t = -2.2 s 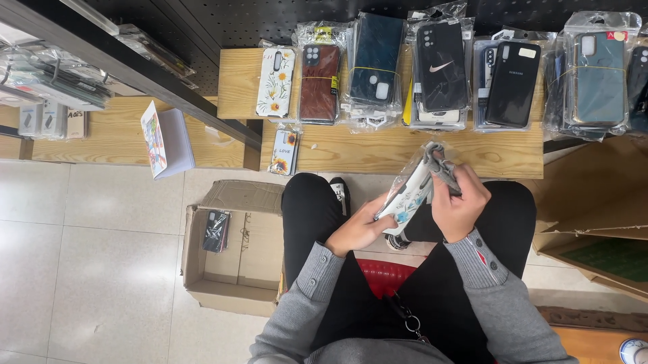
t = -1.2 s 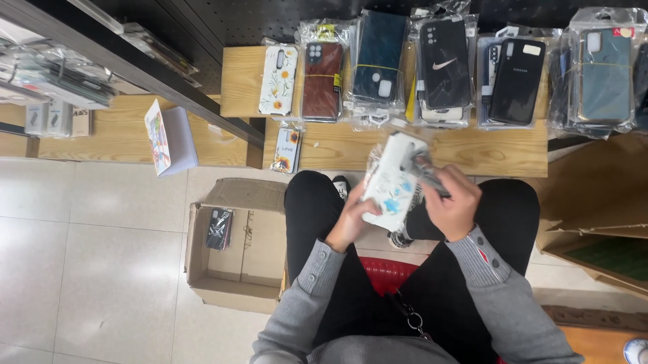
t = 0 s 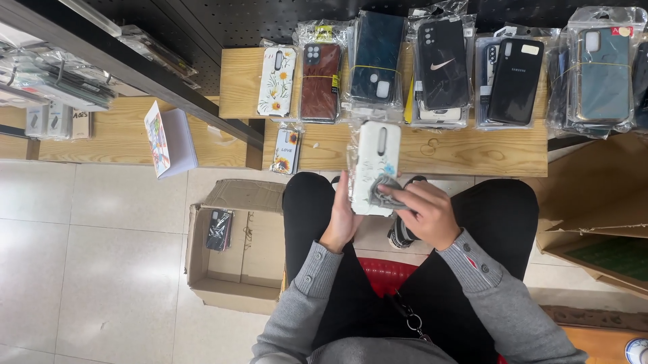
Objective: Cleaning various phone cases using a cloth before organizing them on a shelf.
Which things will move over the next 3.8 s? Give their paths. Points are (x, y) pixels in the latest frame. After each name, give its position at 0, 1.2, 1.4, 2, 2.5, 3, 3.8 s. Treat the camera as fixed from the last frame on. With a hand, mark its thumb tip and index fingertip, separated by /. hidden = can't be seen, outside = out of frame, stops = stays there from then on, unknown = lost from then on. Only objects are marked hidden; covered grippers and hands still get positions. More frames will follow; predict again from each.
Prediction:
white phone case with blue flowers in plastic sleeve: (376, 168) (379, 170) (368, 165) (365, 164) (407, 186) stops
gray cleaning cloth: (388, 193) (369, 211) (378, 198) (381, 200) (433, 165) (429, 166) (442, 165)
left hand: (344, 168)/(380, 157) (334, 174)/(376, 157) (335, 174)/(378, 161) (354, 173)/(353, 156) (411, 217)/(402, 172) (412, 220)/(416, 182) (404, 215)/(409, 181)
right hand: (393, 197)/(387, 194) (377, 211)/(366, 209) (386, 203)/(375, 198) (387, 203)/(379, 201) (433, 168)/(433, 173) (429, 168)/(429, 175) (437, 164)/(443, 177)

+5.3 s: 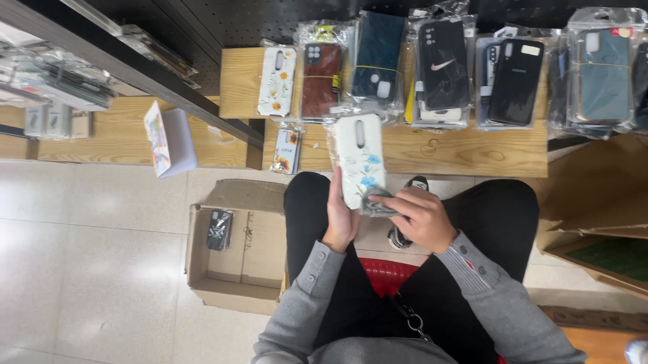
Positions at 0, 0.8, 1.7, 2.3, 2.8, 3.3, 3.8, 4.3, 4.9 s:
white phone case with blue flowers in plastic sleeve: (360, 162) (366, 164) (367, 162) (399, 184) (397, 180) (390, 174) (372, 166) (403, 182) (411, 194)
gray cleaning cloth: (379, 203) (389, 194) (391, 196) (431, 169) (389, 194) (378, 202) (389, 190) (402, 182) (433, 166)
left hand: (335, 165)/(359, 155) (355, 167)/(355, 157) (355, 166)/(372, 150) (384, 186)/(409, 172) (360, 175)/(388, 173) (345, 176)/(390, 161) (348, 167)/(372, 156) (408, 195)/(411, 186) (408, 209)/(417, 186)
right hand: (386, 205)/(377, 200) (389, 193)/(387, 197) (395, 196)/(393, 199) (428, 172)/(428, 175) (396, 194)/(389, 189) (389, 205)/(378, 201) (396, 194)/(386, 186) (412, 183)/(404, 181) (435, 168)/(433, 176)

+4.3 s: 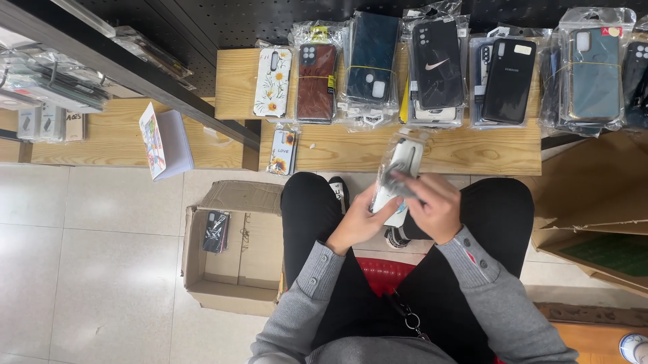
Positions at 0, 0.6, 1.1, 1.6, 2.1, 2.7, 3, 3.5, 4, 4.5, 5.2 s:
white phone case with blue flowers in plastic sleeve: (397, 182) (406, 194) (402, 193) (397, 190) (369, 168) (376, 173) (383, 178) (380, 176) (374, 172) (383, 179) (391, 186)
gray cleaning cloth: (397, 182) (426, 167) (440, 167) (434, 171) (393, 191) (403, 184) (413, 179) (408, 180) (400, 187) (420, 178) (435, 173)
left hand: (403, 195)/(405, 187) (403, 209)/(412, 186) (405, 211)/(412, 190) (392, 202)/(400, 186) (369, 176)/(358, 158) (372, 180)/(369, 156) (379, 189)/(373, 166) (378, 185)/(375, 164) (368, 179)/(364, 165) (372, 184)/(372, 163) (383, 191)/(381, 165)
right hand: (407, 183)/(398, 181) (429, 168)/(427, 176) (435, 163)/(441, 184) (429, 169)/(432, 177) (394, 191)/(394, 198) (401, 186)/(402, 191) (410, 180)/(413, 187) (403, 181)/(405, 187) (397, 191)/(399, 198) (408, 180)/(411, 182) (421, 168)/(422, 171)

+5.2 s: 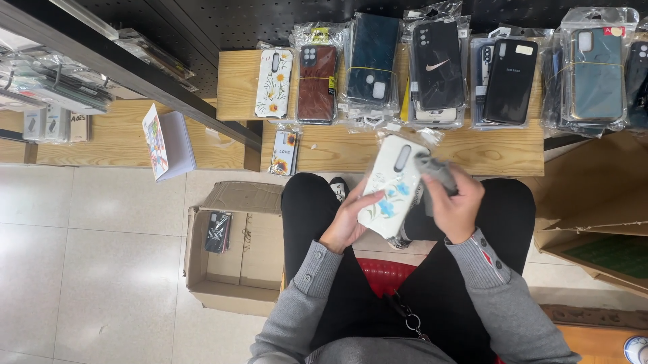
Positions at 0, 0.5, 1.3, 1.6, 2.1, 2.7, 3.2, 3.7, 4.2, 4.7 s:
white phone case with blue flowers in plastic sleeve: (392, 187) (408, 196) (383, 176) (399, 188) (367, 171) (373, 169) (381, 179) (393, 190) (390, 180) (398, 188)
gray cleaning cloth: (435, 174) (443, 167) (393, 194) (408, 182) (365, 212) (399, 187) (412, 181) (442, 169) (392, 194) (405, 181)
left hand: (383, 191)/(382, 165) (408, 211)/(416, 193) (359, 175)/(383, 167) (372, 183)/(401, 182) (325, 171)/(372, 159) (360, 176)/(360, 155) (365, 182)/(373, 165) (383, 189)/(400, 168) (367, 180)/(390, 173) (366, 179)/(399, 182)
right hand: (422, 169)/(423, 171) (438, 160)/(440, 176) (395, 193)/(389, 195) (411, 183)/(409, 183) (373, 216)/(364, 212) (399, 188)/(399, 189) (406, 182)/(409, 190) (434, 165)/(441, 179) (395, 193)/(393, 195) (405, 185)/(401, 186)

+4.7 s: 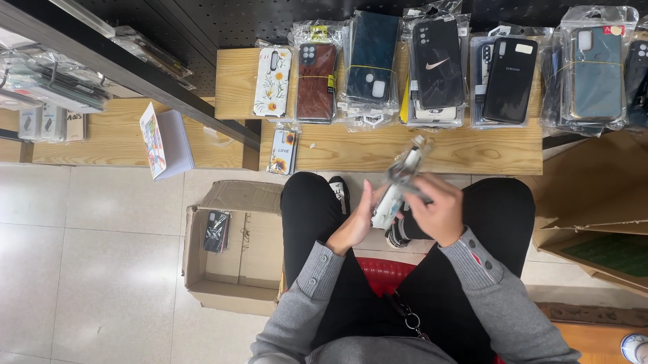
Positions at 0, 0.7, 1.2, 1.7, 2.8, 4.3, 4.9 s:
white phone case with blue flowers in plastic sleeve: (398, 187) (405, 195) (386, 175) (369, 163) (405, 188) (404, 195) (382, 172)
gray cleaning cloth: (405, 180) (434, 169) (371, 211) (419, 182) (433, 169) (419, 171) (375, 204)
left hand: (367, 178)/(399, 181) (385, 187)/(413, 188) (343, 166)/(395, 170) (375, 178)/(350, 143) (403, 212)/(414, 201) (370, 178)/(414, 184) (340, 178)/(381, 170)
right hand: (406, 184)/(402, 185) (429, 168)/(432, 178) (376, 214)/(373, 215) (410, 182)/(415, 186) (428, 167)/(431, 172) (421, 173)/(417, 174) (385, 204)/(376, 201)

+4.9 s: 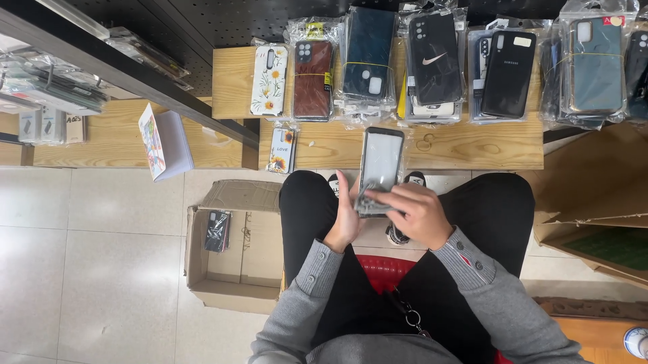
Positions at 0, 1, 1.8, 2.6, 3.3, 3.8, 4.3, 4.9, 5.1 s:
white phone case with blue flowers in plastic sleeve: (380, 170) (367, 167) (368, 167) (363, 168) (379, 181) (390, 216) (385, 214) (395, 242) (385, 221)
gray cleaning cloth: (373, 202) (381, 196) (377, 179) (374, 185) (379, 195) (432, 199) (379, 223) (402, 210) (379, 223)
left hand: (337, 176)/(379, 167) (333, 172)/(360, 155) (342, 170)/(363, 149) (340, 170)/(359, 149) (351, 185)/(369, 169) (358, 212)/(381, 191) (348, 218)/(377, 197) (369, 236)/(399, 212) (355, 219)/(377, 199)
right hand: (383, 202)/(373, 199) (384, 202)/(379, 198) (388, 192)/(367, 175) (388, 192)/(367, 178) (397, 202)/(380, 189) (434, 190)/(436, 195) (393, 232)/(379, 223) (403, 222)/(397, 210) (391, 235)/(381, 225)

